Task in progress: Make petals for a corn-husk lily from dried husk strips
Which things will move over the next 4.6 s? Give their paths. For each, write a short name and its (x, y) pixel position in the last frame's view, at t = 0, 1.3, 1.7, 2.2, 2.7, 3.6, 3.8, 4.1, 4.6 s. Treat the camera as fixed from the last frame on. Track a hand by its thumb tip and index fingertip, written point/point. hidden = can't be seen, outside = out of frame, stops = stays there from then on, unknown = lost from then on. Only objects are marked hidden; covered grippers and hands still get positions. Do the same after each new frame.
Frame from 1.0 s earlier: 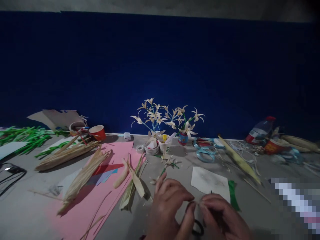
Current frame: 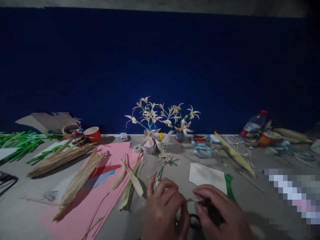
small husk petal: (190, 200) (193, 201) (191, 197) (188, 199) (188, 218) (184, 205) (184, 201) (184, 201) (184, 198)
left hand: (181, 202)/(186, 210) (182, 205)/(186, 211) (178, 203)/(183, 210) (176, 204)/(181, 211) (181, 215)/(183, 220) (179, 211)/(180, 199) (177, 203)/(183, 200) (177, 201)/(185, 205) (174, 200)/(183, 192)
right hand: (203, 200)/(197, 196) (193, 202)/(193, 211) (203, 198)/(201, 199) (204, 196)/(199, 189) (191, 219)/(193, 225) (194, 203)/(191, 208) (191, 203)/(190, 210) (189, 202)/(186, 206) (197, 207)/(194, 212)

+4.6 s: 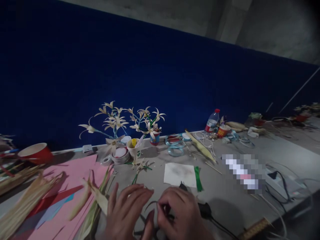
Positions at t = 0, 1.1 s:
small husk petal: (152, 203) (158, 194)
left hand: (142, 208)/(150, 197) (154, 201)/(160, 194)
right hand: (165, 207)/(162, 213) (165, 197)/(164, 202)

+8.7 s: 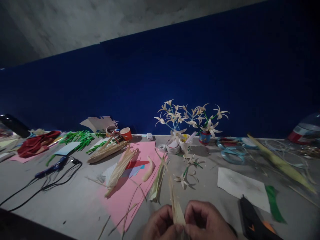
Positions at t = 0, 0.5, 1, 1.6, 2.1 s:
pale tapered corn husk piece: (177, 207) (139, 201) (99, 195) (142, 188) (142, 188)
narrow husk strip: hidden hidden (219, 181) (210, 194) (215, 204)

